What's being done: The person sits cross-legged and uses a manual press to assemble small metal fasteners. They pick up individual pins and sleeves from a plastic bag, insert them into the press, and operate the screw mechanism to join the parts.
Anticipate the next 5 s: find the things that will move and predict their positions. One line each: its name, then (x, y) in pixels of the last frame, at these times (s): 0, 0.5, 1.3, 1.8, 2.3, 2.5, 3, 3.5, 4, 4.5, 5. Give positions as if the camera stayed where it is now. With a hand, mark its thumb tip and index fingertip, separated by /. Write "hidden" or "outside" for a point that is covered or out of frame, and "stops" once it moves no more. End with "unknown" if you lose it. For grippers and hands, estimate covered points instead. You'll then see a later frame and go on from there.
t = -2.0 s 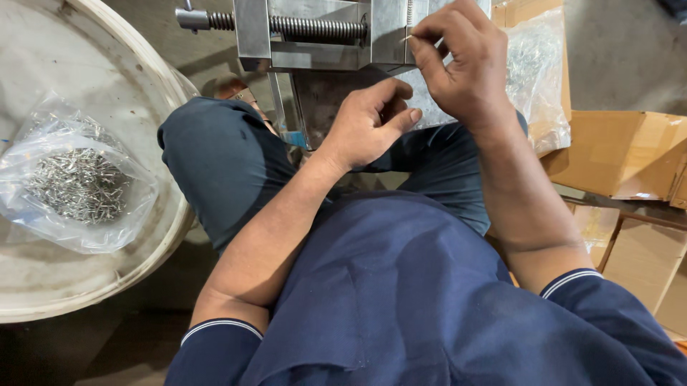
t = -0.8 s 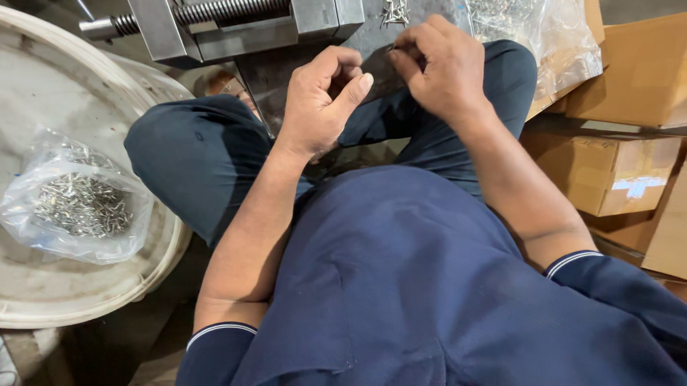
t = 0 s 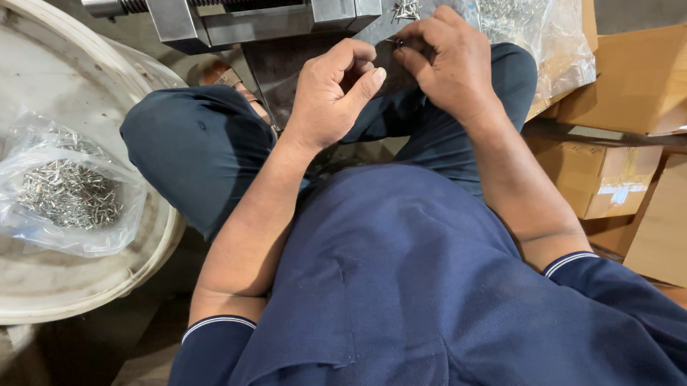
small metal pin: (398, 43) (386, 51) outside outside hidden hidden hidden hidden hidden hidden hidden
small metal pin: hidden hidden (390, 49) (390, 49) (395, 46) (397, 46) (385, 62) (387, 12) outside hidden hidden
left hand: (382, 75)/(373, 65) (383, 71)/(378, 53) (379, 73)/(376, 53) (383, 75)/(379, 51) (382, 76)/(377, 58) (377, 73)/(373, 56) (379, 70)/(375, 56) (376, 68)/(378, 57) (383, 70)/(379, 57) (380, 74)/(375, 60) (377, 73)/(372, 61)
right hand: (402, 53)/(407, 38) (394, 52)/(404, 45) outside outside (418, 11)/(420, 6) (417, 45)/(413, 34) (405, 58)/(403, 61) (393, 14)/(400, 9) (392, 1)/outside (407, 26)/(408, 10) (429, 24)/(431, 19)

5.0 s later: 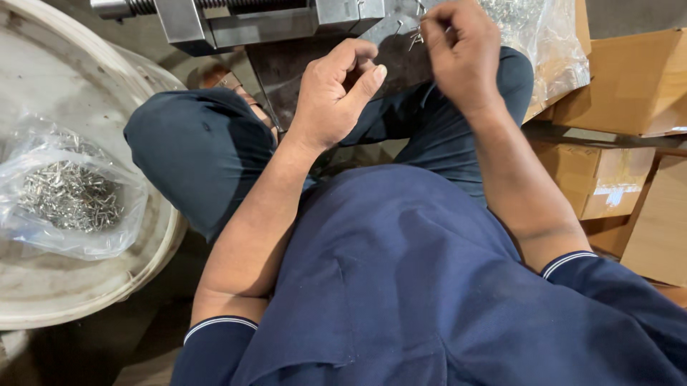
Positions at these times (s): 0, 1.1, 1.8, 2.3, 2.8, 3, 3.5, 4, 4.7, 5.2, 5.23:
small metal pin: hidden (422, 18) (388, 61) (388, 52) (389, 44) (389, 41) (383, 57) (374, 61) outside hidden hidden
left hand: (381, 72)/(376, 60) (385, 78)/(377, 62) (394, 79)/(389, 58) (377, 64)/(376, 66) (351, 47)/(353, 71) (358, 52)/(359, 72) (379, 66)/(383, 62) (372, 63)/(373, 75) (378, 66)/(374, 60) stops
right hand: (430, 25)/(433, 20) (426, 24)/(432, 18) (396, 54)/(400, 40) (400, 59)/(400, 49) (387, 55)/(392, 40) (381, 49)/(384, 40) (402, 50)/(398, 58) (379, 66)/(384, 61) outside (427, 23)/(428, 10) (429, 26)/(429, 13)

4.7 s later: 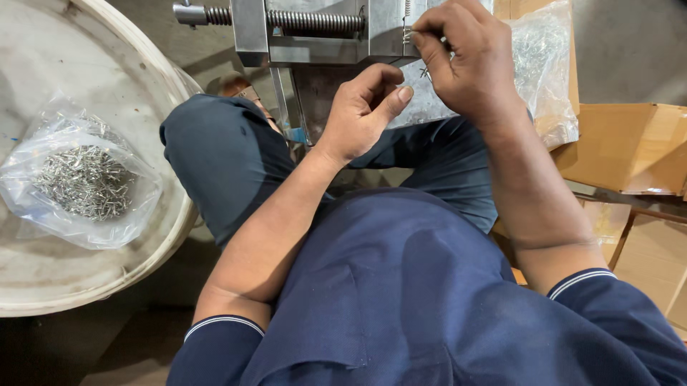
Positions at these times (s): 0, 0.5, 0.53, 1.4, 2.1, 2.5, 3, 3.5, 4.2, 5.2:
small metal pin: hidden hidden hidden hidden (425, 69) (413, 89) (424, 56) (410, 26) hidden hidden
right hand: (423, 33)/(424, 30) (452, 62)/(453, 50) (452, 64)/(454, 54) (434, 62)/(438, 57) (435, 74)/(438, 71) (434, 87)/(430, 93) (428, 60)/(435, 56) (424, 25)/(426, 26) (479, 38)/(478, 36) (433, 84)/(442, 84)

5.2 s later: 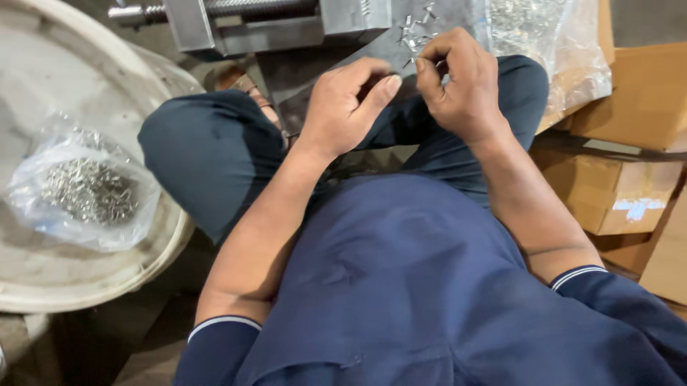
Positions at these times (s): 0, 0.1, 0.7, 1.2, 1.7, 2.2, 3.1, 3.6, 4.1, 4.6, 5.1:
small metal pin: (410, 61) (395, 68) (389, 66) (411, 43) outside hidden hidden hidden hidden hidden hidden
small metal pin: hidden hidden hidden hidden hidden hidden hidden (355, 63) (370, 69) (383, 75) (391, 64)
left hand: (395, 81)/(387, 72) (392, 79)/(388, 69) (382, 67)/(383, 68) (371, 60)/(377, 69) (374, 61)/(378, 67) (384, 66)/(376, 63) (329, 45)/(343, 60) (330, 50)/(344, 62) (338, 51)/(349, 61) (374, 56)/(365, 63) (382, 62)/(375, 63)
right hand: (420, 60)/(430, 58) (402, 67)/(414, 67) (395, 69)/(403, 55) (415, 44)/(434, 28) outside outside (380, 62)/(382, 44) (379, 78)/(387, 72) (381, 74)/(380, 60) (385, 75)/(401, 59) (398, 59)/(408, 57)

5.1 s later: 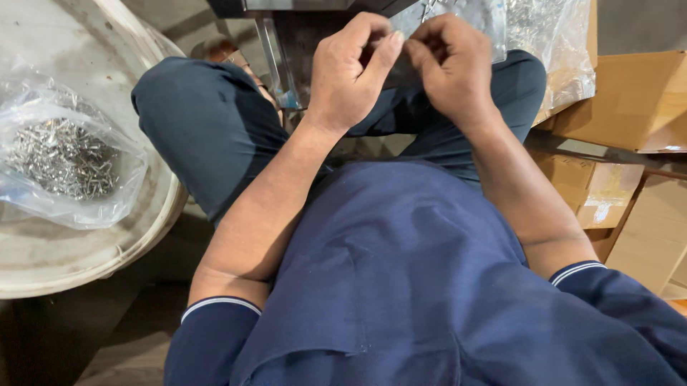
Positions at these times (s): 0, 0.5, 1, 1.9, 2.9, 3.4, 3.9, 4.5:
small metal pin: (406, 42) (404, 37) outside outside hidden hidden hidden hidden
small metal pin: hidden hidden hidden hidden hidden (448, 47) (436, 71) (440, 54)
left hand: (399, 38)/(390, 40) (395, 37)/(403, 54) (403, 48)/(398, 35) (410, 53)/(402, 39) (415, 65)/(403, 53) (415, 66)/(404, 53) (406, 67)/(397, 51) (436, 58)/(425, 64)
right hand: (409, 41)/(419, 39) (409, 43)/(421, 37) outside outside (454, 46)/(457, 35) (451, 56)/(457, 47) (436, 82)/(446, 76) (444, 59)/(452, 52)

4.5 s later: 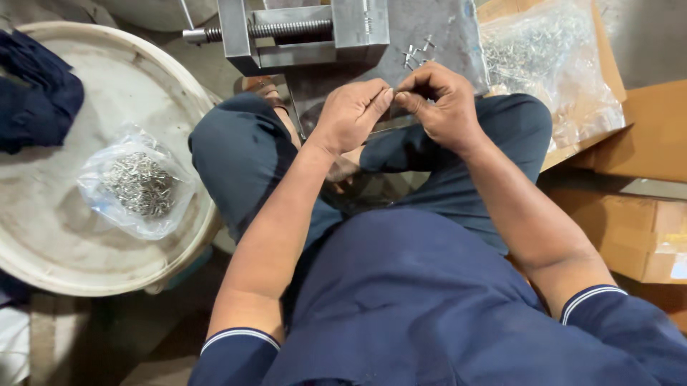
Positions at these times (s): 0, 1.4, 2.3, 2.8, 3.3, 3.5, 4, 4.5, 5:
small metal pin: (394, 93) (373, 41) hidden hidden hidden hidden hidden hidden hidden
small metal pin: hidden hidden hidden (424, 56) (424, 54) (411, 68) (383, 82) (370, 41) hidden
left hand: (389, 97)/(384, 103) (378, 74)/(379, 91) (375, 78)/(375, 94) (381, 85)/(375, 96) (388, 90)/(380, 97) (386, 87)/(382, 94) (370, 74)/(382, 93) (379, 77)/(384, 86) (378, 80)/(380, 85)
right hand: (397, 97)/(404, 91) (379, 41)/(385, 40) (389, 44)/(390, 35) (448, 54)/(449, 49) (434, 56)/(438, 53) (418, 72)/(422, 71) (387, 84)/(389, 77) (380, 39)/(378, 36) (446, 44)/(446, 39)

